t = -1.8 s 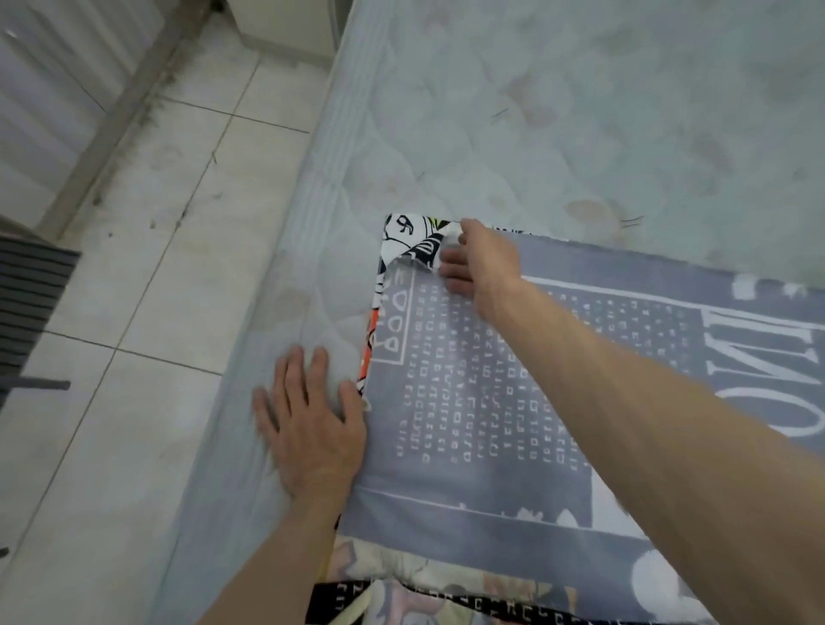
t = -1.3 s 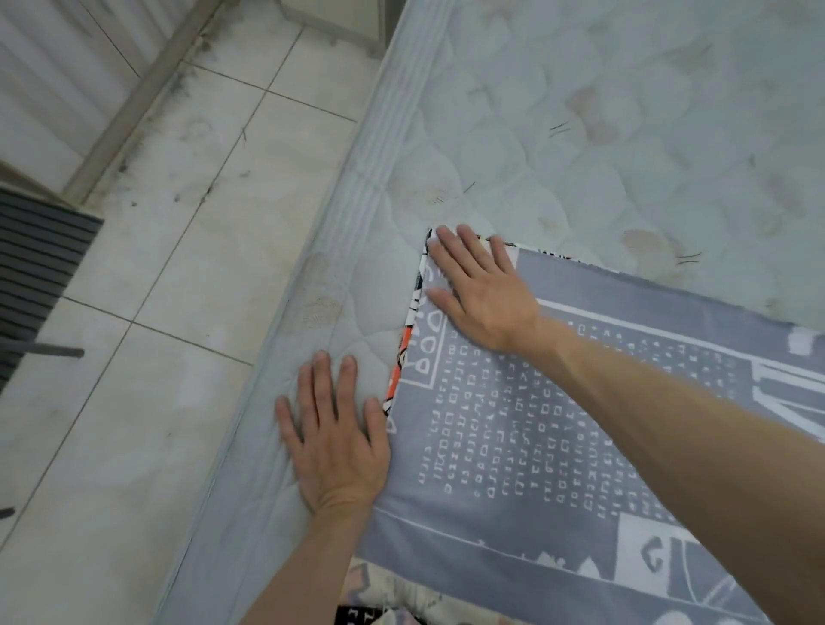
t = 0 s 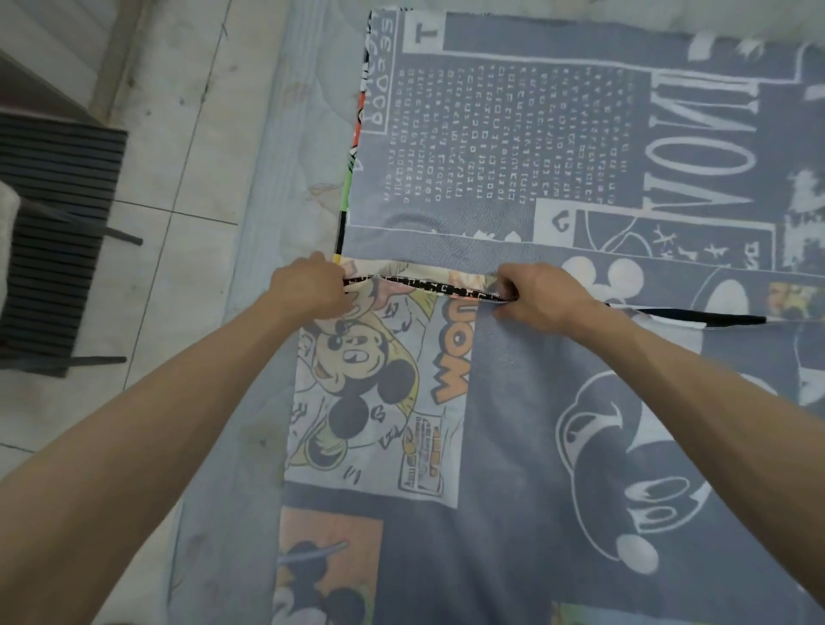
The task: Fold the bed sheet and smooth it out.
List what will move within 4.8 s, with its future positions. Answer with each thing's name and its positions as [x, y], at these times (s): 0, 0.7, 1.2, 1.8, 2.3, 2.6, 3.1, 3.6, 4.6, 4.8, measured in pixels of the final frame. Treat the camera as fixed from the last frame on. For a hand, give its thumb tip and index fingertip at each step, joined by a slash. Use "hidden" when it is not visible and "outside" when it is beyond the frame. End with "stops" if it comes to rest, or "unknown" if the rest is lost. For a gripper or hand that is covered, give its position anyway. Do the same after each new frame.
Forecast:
gray Mickey Mouse bed sheet: [554, 361] [539, 371] [533, 394] [576, 372] [579, 322] [555, 267] [519, 174] [537, 165] [559, 173] [549, 188]
left hand: [346, 297]/[334, 286] [339, 281]/[329, 279] [329, 285]/[318, 291] [334, 260]/[332, 258] [351, 115]/[347, 112] [342, 30]/[344, 41] [368, 34]/[366, 50] [371, 17]/[368, 34] outside/[369, 14] [511, 40]/[485, 9]
right hand: [506, 311]/[510, 300] [465, 299]/[476, 293] [467, 298]/[486, 296] [586, 329]/[603, 321] [698, 140]/[732, 131] [637, 56]/[658, 54] [607, 59]/[611, 79] [619, 41]/[624, 56] [619, 44]/[620, 61] [609, 50]/[613, 59]

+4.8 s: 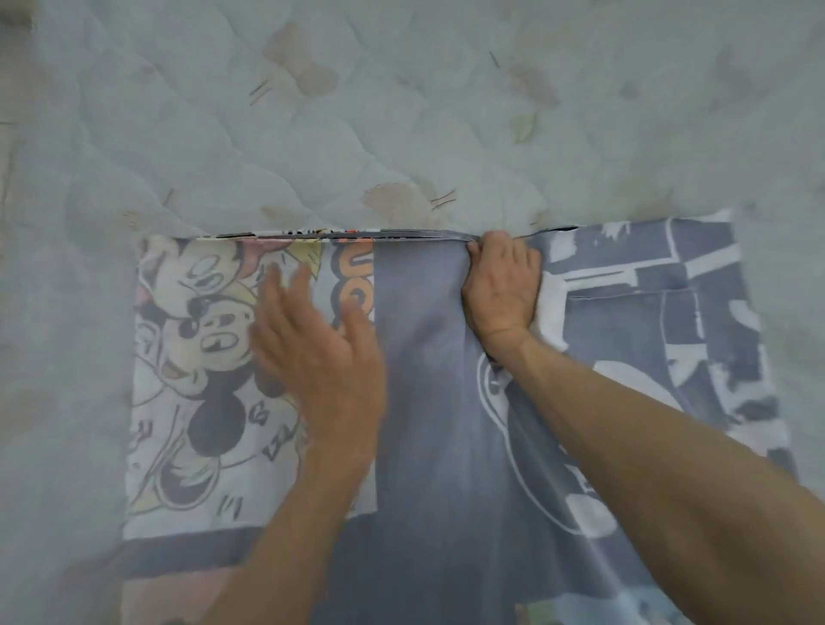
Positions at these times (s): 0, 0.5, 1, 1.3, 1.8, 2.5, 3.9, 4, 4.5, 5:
gray Mickey Mouse bed sheet: [445, 432] [488, 442] [503, 443] [502, 436] [500, 414] [503, 411] [487, 427] [493, 431] [498, 423] [507, 413]
left hand: [341, 300]/[293, 266] [435, 328]/[401, 291] [439, 328]/[405, 292] [439, 328]/[404, 293] [437, 331]/[403, 294] [440, 331]/[405, 295] [445, 325]/[407, 289] [450, 325]/[412, 291] [200, 243]/[116, 256] [202, 223]/[182, 236]
right hand: [478, 247]/[484, 258] [520, 233]/[532, 226] [674, 307]/[691, 298] [715, 270]/[747, 260] [728, 207]/[733, 200] [731, 210]/[742, 211] [732, 217]/[744, 220] [726, 218]/[746, 220] [724, 220]/[740, 222] [727, 218]/[738, 217]

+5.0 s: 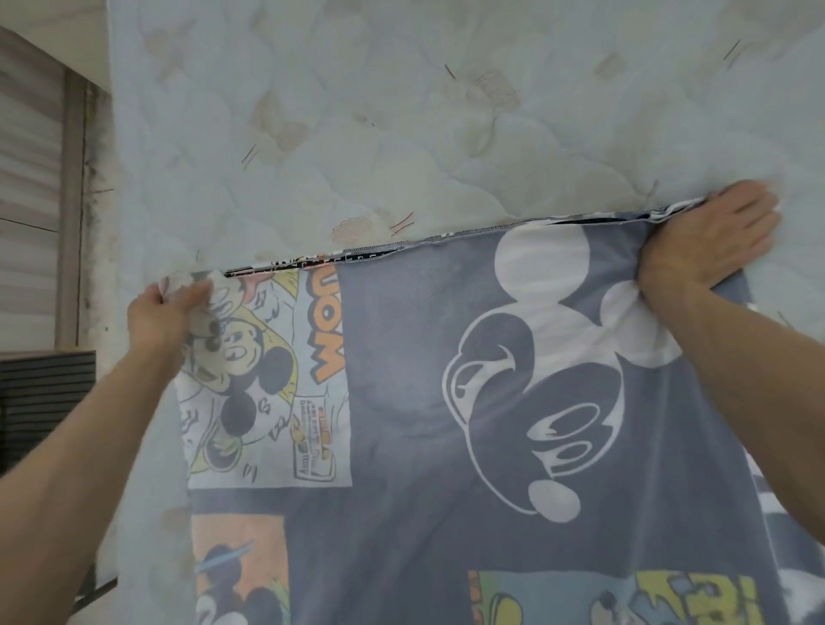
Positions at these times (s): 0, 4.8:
gray Mickey Mouse bed sheet: [451, 425] outside
left hand: [205, 281]/[196, 291] outside
right hand: [732, 200]/[759, 193] outside

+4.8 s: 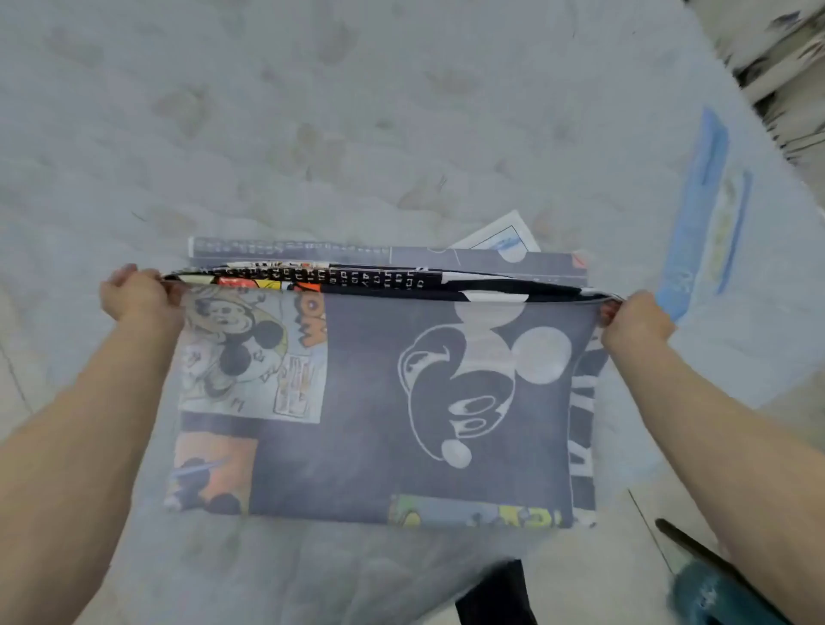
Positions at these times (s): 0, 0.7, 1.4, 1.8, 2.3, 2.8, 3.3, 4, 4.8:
gray Mickey Mouse bed sheet: [380, 393] [381, 366] [416, 367] [421, 360] [425, 365] [456, 379] [470, 366] [516, 310] hidden
left hand: [155, 282]/[149, 268] [346, 263]/[342, 227] [478, 274]/[470, 261] [448, 259]/[436, 254] [437, 253]/[422, 251] [569, 272]/[567, 250] [575, 265]/[577, 257] [571, 62]/[569, 63] unknown
right hand: [630, 298]/[613, 305] [573, 276]/[577, 265] [598, 275]/[600, 270] [576, 258]/[579, 258] [580, 257]/[581, 264] [577, 392]/[584, 398] [563, 483]/[566, 498] [679, 400]/[668, 402] unknown

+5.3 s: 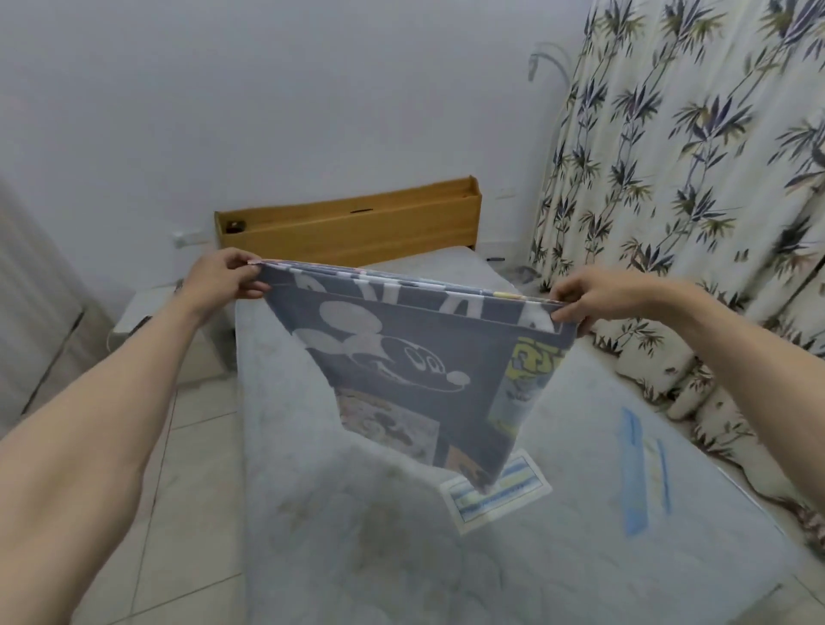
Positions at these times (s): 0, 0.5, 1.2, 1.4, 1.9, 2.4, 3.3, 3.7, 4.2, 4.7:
gray Mickey Mouse bed sheet: [412, 361] [422, 433] [523, 429] [500, 443] [468, 483] [463, 490] [487, 460] [539, 435] [514, 449] [473, 486]
left hand: [254, 269]/[260, 267] [347, 287]/[353, 284] [474, 362]/[482, 359] [441, 390]/[447, 386] [392, 451]/[387, 445] [387, 464]/[386, 458] [439, 393]/[445, 386] [512, 360]/[521, 356] [452, 401]/[462, 394] [397, 462]/[404, 455]
right hand: [552, 319]/[554, 323] [564, 402]/[559, 404] [604, 467]/[614, 462] [546, 508]/[546, 504] [476, 597]/[476, 596] [474, 605]/[471, 607] [581, 463]/[576, 463] [637, 448]/[637, 452] [572, 498]/[568, 497] [484, 582]/[479, 579]

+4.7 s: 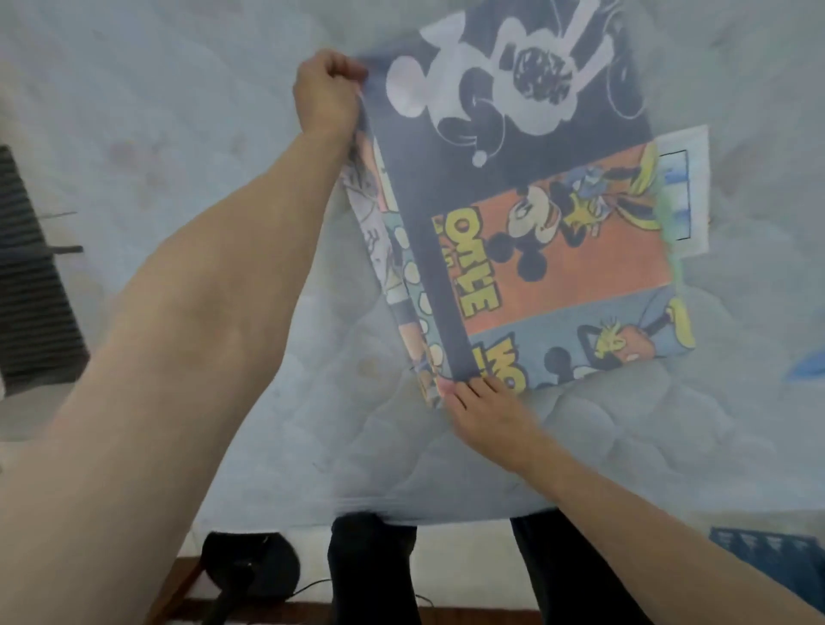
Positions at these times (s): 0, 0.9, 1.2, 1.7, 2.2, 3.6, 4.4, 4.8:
gray Mickey Mouse bed sheet: [516, 213] [483, 216] [530, 259] [565, 308] [540, 280] [509, 297] [517, 255] [517, 255]
left hand: [341, 103]/[365, 83] [537, 356]/[527, 312] [539, 377]/[531, 329] [544, 379]/[577, 370] [538, 385]/[544, 342] [526, 373]/[538, 343] [533, 355]/[526, 306] [457, 200]/[416, 170]
right hand: [461, 392]/[454, 386] [615, 382]/[613, 377] [619, 361]/[669, 336] [668, 344]/[677, 317] [658, 359]/[697, 306] [506, 399]/[515, 357] [544, 310]/[552, 261] [635, 196]/[669, 143]

